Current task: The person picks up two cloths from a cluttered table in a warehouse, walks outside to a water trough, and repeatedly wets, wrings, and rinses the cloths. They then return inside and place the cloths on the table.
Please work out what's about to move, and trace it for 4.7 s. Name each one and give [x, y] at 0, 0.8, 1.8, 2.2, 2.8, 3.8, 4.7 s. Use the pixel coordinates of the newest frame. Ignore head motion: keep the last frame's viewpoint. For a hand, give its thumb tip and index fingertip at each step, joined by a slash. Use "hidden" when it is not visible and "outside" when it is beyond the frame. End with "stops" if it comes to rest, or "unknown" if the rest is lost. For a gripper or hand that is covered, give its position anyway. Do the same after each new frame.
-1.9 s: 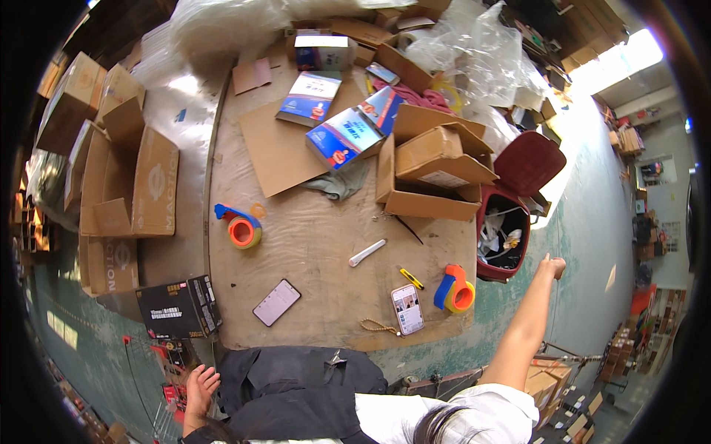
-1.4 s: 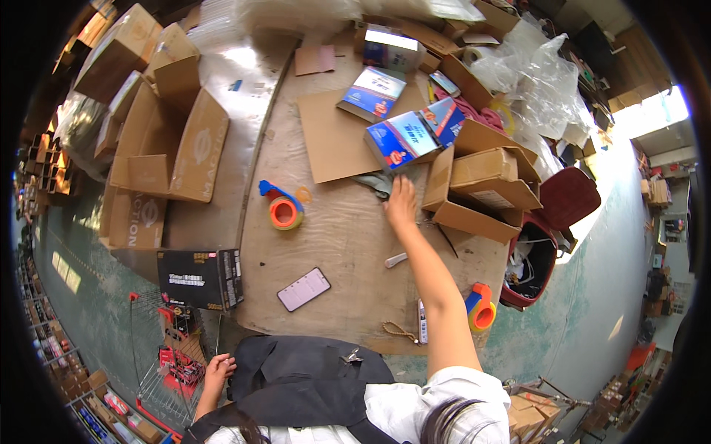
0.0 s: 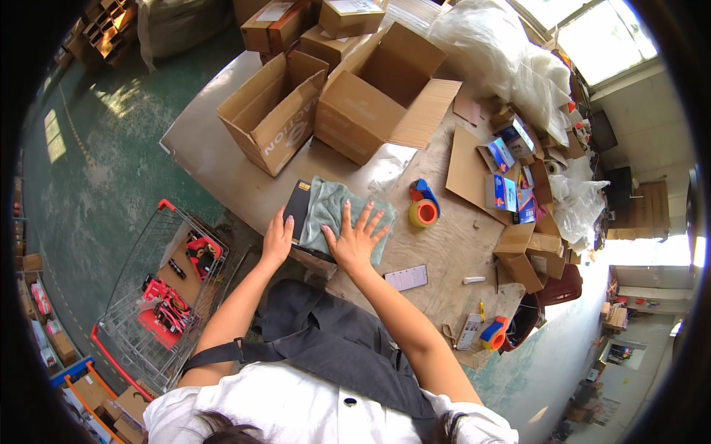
grey-green cloth: [339, 216] [377, 237] [430, 247] [428, 250] [429, 248] [519, 357] [553, 384]
pink cloth: [538, 211] [538, 211] [538, 211] [527, 210] [572, 199] outside [495, 416]
left hand: [291, 217]/[282, 206] [344, 229]/[345, 201] [442, 248]/[452, 230] [440, 252]/[447, 233] [440, 248]/[449, 230] [515, 374]/[521, 370] [554, 387]/[558, 391]
right hand: [325, 230]/[350, 203] [380, 253]/[389, 242] [569, 199]/[568, 197] [528, 211]/[528, 212] [585, 205]/[583, 206] outside [494, 440]/[489, 441]

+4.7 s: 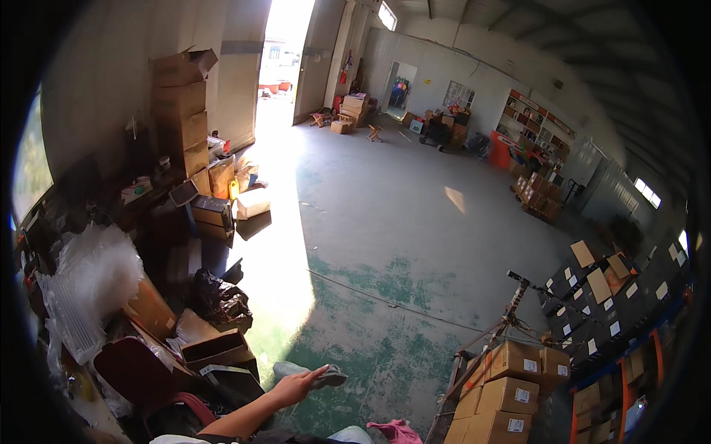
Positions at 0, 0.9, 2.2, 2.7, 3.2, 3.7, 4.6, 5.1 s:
grey-green cloth: [311, 374] [263, 258] [283, 149] [279, 123] [273, 110] [281, 90] [253, 90] [236, 86]
pink cloth: [396, 432] [370, 195] [349, 133] [348, 134] [311, 97] [303, 105] [260, 92] [240, 90]
left hand: [308, 387]/[324, 368] [264, 263]/[253, 265] [281, 146]/[278, 148] [277, 124]/[275, 125] [272, 108]/[272, 108] [278, 90]/[279, 91] [250, 88]/[250, 88] [236, 85]/[236, 86]
right hand: [444, 440]/[446, 443] [376, 191]/[378, 194] [361, 128]/[364, 132] [342, 131]/[344, 133] [309, 98]/[310, 98] [313, 98]/[314, 98] [262, 90]/[263, 90] [239, 89]/[238, 88]

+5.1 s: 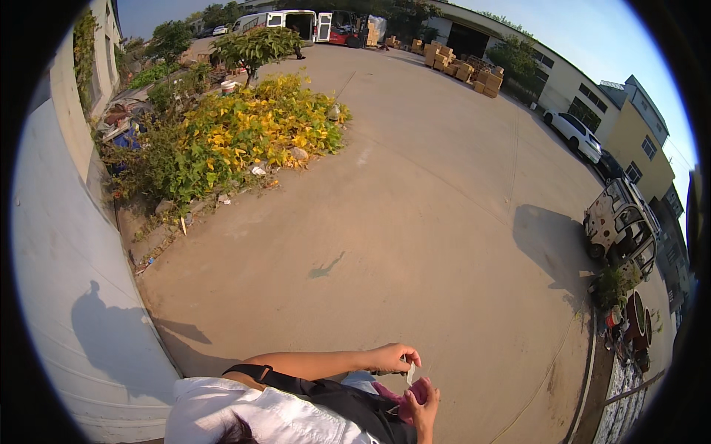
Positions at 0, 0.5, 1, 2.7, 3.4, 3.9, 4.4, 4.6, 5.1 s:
grey-green cloth: [407, 372] [396, 223] [446, 157] [414, 93] [377, 76] [358, 69] [331, 69] [316, 62] [281, 48]
pink cloth: [407, 400] [431, 249] [466, 169] [419, 96] [381, 77] [362, 68] [331, 71] [333, 62] [285, 46]
left hand: [408, 369]/[416, 367] [400, 212]/[401, 207] [408, 149]/[408, 146] [394, 49]/[394, 50] [370, 37]/[370, 38] [346, 37]/[347, 38] [318, 52]/[317, 54] [307, 53]/[305, 54] [284, 52]/[280, 52]
right hand: [406, 395]/[422, 383] [412, 229]/[411, 229] [491, 161]/[487, 160] [413, 87]/[414, 89] [395, 88]/[396, 90] [357, 65]/[358, 67] [346, 64]/[347, 65] [329, 61]/[331, 62] [283, 49]/[282, 50]

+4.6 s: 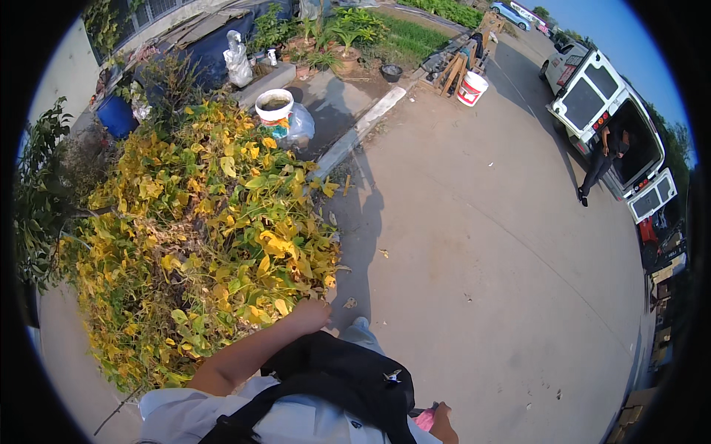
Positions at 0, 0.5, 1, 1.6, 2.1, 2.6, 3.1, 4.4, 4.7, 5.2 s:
grey-green cloth: [400, 355] [419, 131] [373, 46] [324, 26] [264, 38] [246, 46] [240, 54] stops
pink cloth: [425, 420] [443, 139] [397, 43] [337, 23] [252, 39] [240, 47] [234, 56] stops
left hand: [330, 326]/[325, 315] [366, 166]/[363, 148] [376, 63]/[374, 59] [315, 40]/[309, 41] [265, 36]/[258, 40] [247, 44]/[244, 49] [240, 52]/[242, 55] [239, 47]/[242, 50] [237, 46]/[241, 50] [244, 47]/[245, 52]
right hand: [439, 400]/[435, 406] [404, 143]/[401, 145] [406, 21]/[401, 24] [340, 10]/[337, 12] [320, 28]/[320, 30] [257, 33]/[256, 34] [237, 38]/[237, 40] [228, 43]/[229, 46] [240, 40]/[241, 42] [237, 51]/[234, 52]

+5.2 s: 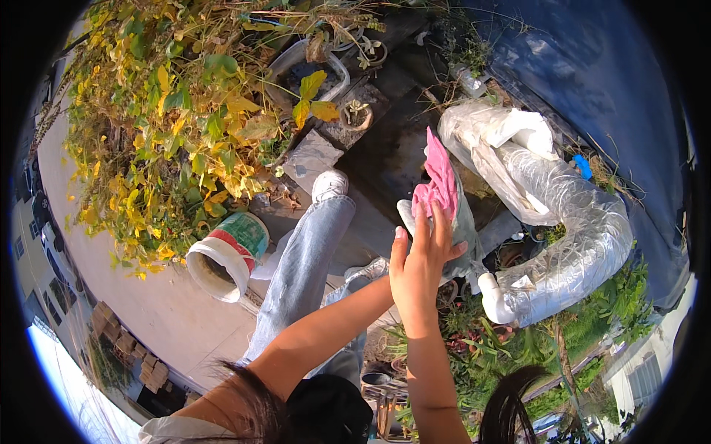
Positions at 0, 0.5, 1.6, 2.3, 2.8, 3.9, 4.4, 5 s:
grey-green cloth: [464, 228] [458, 222] [463, 211] [465, 212] [464, 215] [469, 241] [465, 247] [453, 243]
pink cloth: [437, 181] [426, 187] [428, 174] [429, 174] [431, 178] [443, 208] [445, 207] [446, 202]
left hand: [464, 249]/[456, 231] [461, 250]/[454, 241] [462, 251]/[457, 245] [461, 253]/[457, 247] [461, 255]/[457, 249] [473, 265]/[476, 245] [467, 245]/[468, 237] [438, 220]/[450, 224]
right hand: [405, 230]/[422, 206] [357, 142]/[363, 124] [358, 138]/[364, 119] [357, 139]/[359, 120] [355, 137]/[362, 121] [483, 258]/[486, 241] [490, 264]/[498, 251] [475, 256]/[482, 243]

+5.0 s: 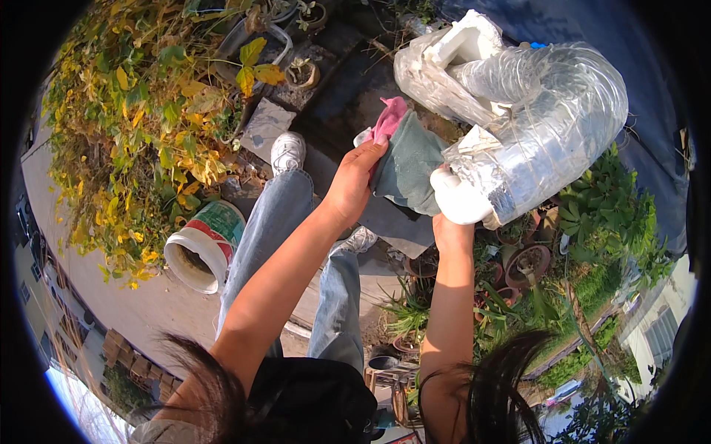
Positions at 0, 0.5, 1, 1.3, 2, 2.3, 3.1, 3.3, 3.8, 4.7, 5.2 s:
grey-green cloth: [409, 166] [437, 153] [395, 137] [376, 141] [392, 240] [390, 214] [383, 139] [391, 157] [409, 198] [407, 174] [408, 213]
pink cloth: [389, 119] [395, 138] [421, 174] [415, 156] [416, 163] [401, 171] [425, 159] [433, 151] [422, 175] [431, 156] [424, 155]
left hand: [380, 136]/[398, 142] [365, 128]/[366, 131] [400, 155]/[408, 161] [383, 145]/[407, 152] [380, 129]/[396, 134] [393, 142]/[411, 149] [395, 141]/[388, 141] [407, 146]/[393, 125] [397, 137]/[404, 156] [395, 132]/[416, 140] [409, 145]/[434, 157]
right hand: [442, 180]/[449, 167] [456, 193]/[470, 175] [397, 218]/[390, 182] [425, 187]/[429, 173] [404, 228]/[424, 203] [410, 257]/[430, 224] [464, 166]/[461, 144] [453, 158]/[453, 141] [439, 186]/[446, 173] [432, 154]/[437, 147] [426, 153]/[430, 136]

